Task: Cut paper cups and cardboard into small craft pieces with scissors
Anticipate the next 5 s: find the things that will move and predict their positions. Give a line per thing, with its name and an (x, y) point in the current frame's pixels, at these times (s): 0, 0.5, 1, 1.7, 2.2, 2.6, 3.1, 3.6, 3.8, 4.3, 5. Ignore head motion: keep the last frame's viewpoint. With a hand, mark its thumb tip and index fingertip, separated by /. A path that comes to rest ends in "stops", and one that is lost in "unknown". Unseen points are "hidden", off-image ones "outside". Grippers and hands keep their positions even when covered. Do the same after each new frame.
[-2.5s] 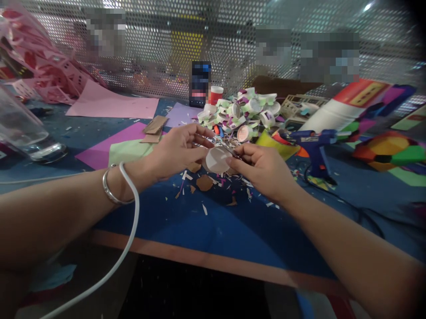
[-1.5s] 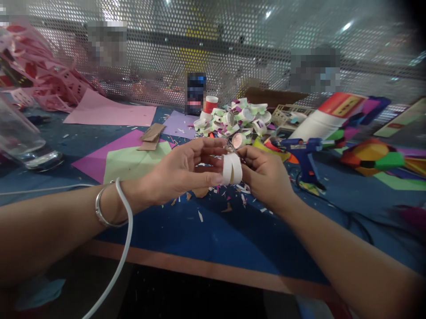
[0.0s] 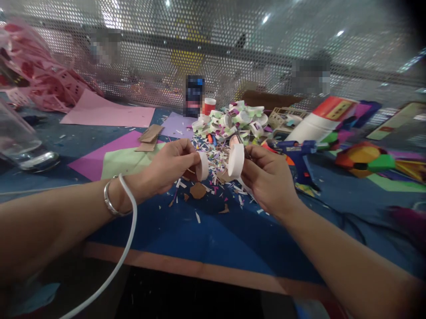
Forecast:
white paper cup base: (236, 160) (225, 166) (221, 171) (213, 166) (211, 165) (214, 174) (210, 164) (210, 167) (214, 168) (217, 169) (206, 149)
white paper cup base: (202, 166) (212, 166) (215, 170) hidden hidden hidden hidden hidden hidden hidden hidden
small metal scissors: hidden (236, 157) (231, 160) (230, 158) (227, 153) (229, 159) (229, 157) (228, 158) (231, 153) (238, 158) (224, 162)
left hand: (205, 158)/(195, 158) (215, 175)/(222, 160) (230, 186)/(222, 164) (220, 178)/(221, 164) (208, 173)/(224, 157) (219, 183)/(218, 163) (216, 161)/(201, 160) (216, 165)/(203, 162) (218, 156)/(209, 162) (217, 162)/(215, 164) (210, 159)/(213, 139)
right hand: (230, 157)/(235, 162) (225, 163)/(232, 167) (224, 168)/(229, 170) (222, 163)/(228, 169) (224, 162)/(225, 165) (223, 163)/(222, 169) (221, 161)/(221, 166) (219, 162)/(220, 166) (224, 161)/(223, 165) (229, 164)/(227, 165) (227, 165)/(227, 179)

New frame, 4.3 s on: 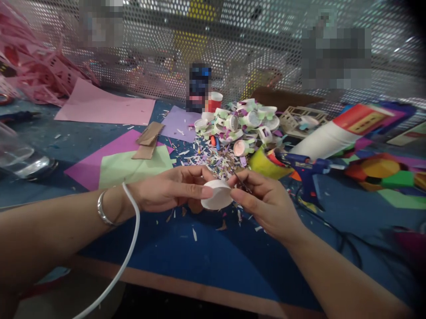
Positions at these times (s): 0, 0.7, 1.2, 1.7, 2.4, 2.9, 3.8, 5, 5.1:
white paper cup base: (216, 195) (206, 169) (209, 175) (208, 179) (210, 179) (211, 181) (214, 177) (216, 210) (216, 207)
small metal scissors: (240, 183) (224, 184) (223, 189) (227, 194) (225, 190) (226, 190) (226, 193) (241, 190) (241, 186)
left hand: (216, 193)/(214, 190) (209, 182)/(215, 158) (210, 189)/(217, 165) (211, 191)/(219, 169) (209, 194)/(219, 168) (207, 194)/(220, 173) (202, 186)/(223, 183) (228, 211)/(223, 219) (230, 206)/(223, 215)
right hand: (229, 190)/(228, 187) (227, 191)/(226, 201) (223, 194)/(233, 211) (224, 198)/(233, 217) (228, 193)/(234, 212) (230, 194)/(235, 212) (231, 196)/(239, 216) (224, 197)/(229, 199) (225, 197)/(230, 196)

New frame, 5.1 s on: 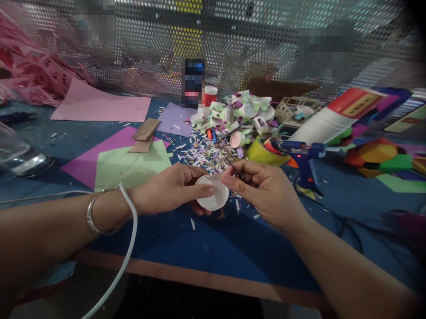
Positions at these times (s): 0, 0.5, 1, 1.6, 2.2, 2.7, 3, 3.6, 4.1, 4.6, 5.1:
white paper cup base: (212, 192) (211, 192) (214, 189) (213, 186) (210, 188) (206, 190) (205, 195) (203, 200) (204, 201) (204, 201) (203, 183)
small metal scissors: (236, 170) (230, 174) (233, 175) (233, 167) (229, 171) (230, 173) (226, 171) (223, 173) stops
left hand: (226, 190)/(219, 201) (225, 186)/(219, 198) (226, 215)/(226, 193) (222, 205)/(225, 164) (220, 190)/(212, 175) (219, 188)/(205, 183) (215, 192)/(206, 189) (214, 201)/(208, 195) (217, 202)/(208, 195) (213, 200)/(207, 197) (213, 180)/(201, 176)
right hand: (220, 181)/(225, 182) (218, 179)/(222, 180) (220, 175)/(223, 179) (217, 171)/(221, 174) (213, 178)/(216, 178) (215, 177)/(218, 181) (212, 179)/(219, 186) (209, 188)/(217, 191) (210, 185)/(217, 190) (211, 181)/(213, 186) (221, 175)/(220, 182)

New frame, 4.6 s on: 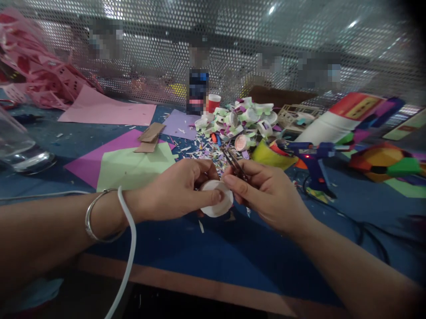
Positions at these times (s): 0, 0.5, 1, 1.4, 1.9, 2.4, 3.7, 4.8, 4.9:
white paper cup base: (216, 198) (215, 179) (215, 177) (217, 179) (214, 187) (213, 189) stops
small metal scissors: (235, 165) (235, 167) (233, 175) (233, 177) stops
left hand: (226, 197)/(218, 194) (225, 175)/(212, 172) (224, 179)/(213, 176) (224, 183)/(215, 178) (226, 187)/(215, 185) (226, 189)/(218, 184) (230, 186)/(215, 185) stops
right hand: (223, 176)/(225, 182) (236, 168)/(232, 179) (228, 183)/(235, 190) (231, 187)/(242, 196) (230, 190)/(239, 196) (232, 189)/(239, 198) (233, 185)/(241, 198) stops

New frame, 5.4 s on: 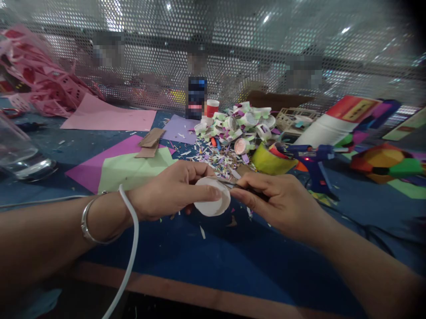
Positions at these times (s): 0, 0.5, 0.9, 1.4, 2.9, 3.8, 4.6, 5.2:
white paper cup base: (212, 197) (211, 191) (213, 198) (212, 206) (215, 180) (222, 184) (225, 193) (226, 196)
small metal scissors: (232, 184) (243, 176) (234, 181) (237, 181) (237, 165) (248, 169) (250, 171) (249, 177)
left hand: (229, 197)/(215, 195) (226, 188)/(220, 192) (231, 195)/(222, 204) (232, 207)/(221, 210) (222, 181)/(211, 175) (236, 181)/(230, 184) (234, 178)/(237, 186) (228, 209)/(229, 176)
right hand: (231, 192)/(243, 203) (233, 182)/(244, 190) (227, 190)/(233, 195) (226, 200)/(230, 199) (227, 178)/(225, 178) (236, 177)/(232, 179) (235, 186)/(233, 183) (232, 191)/(229, 181)

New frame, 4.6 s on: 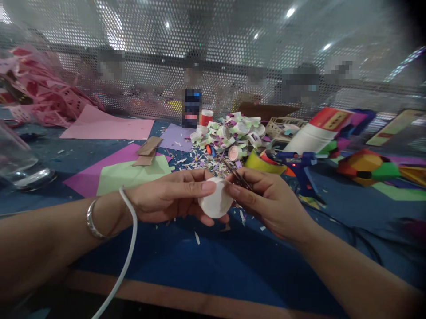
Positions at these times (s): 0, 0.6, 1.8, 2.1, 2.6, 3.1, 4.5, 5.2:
white paper cup base: (216, 198) (217, 201) (216, 192) (216, 193) (214, 200) (215, 201) (207, 171) (206, 176)
small metal scissors: (238, 177) (238, 183) (237, 178) (235, 177) (235, 184) (239, 185) (224, 179) (221, 183)
left hand: (222, 183)/(227, 191) (218, 212)/(219, 182) (212, 208)/(220, 176) (215, 213)/(219, 177) (217, 187)/(214, 188) (213, 198)/(210, 190) (213, 186)/(214, 161) (207, 190)/(217, 164)
right hand: (225, 191)/(224, 188) (222, 196)/(221, 187) (222, 193)/(221, 184) (223, 192)/(221, 183) (219, 201)/(220, 190) (220, 203)/(223, 192) (223, 185)/(222, 192) (221, 189)/(232, 204)

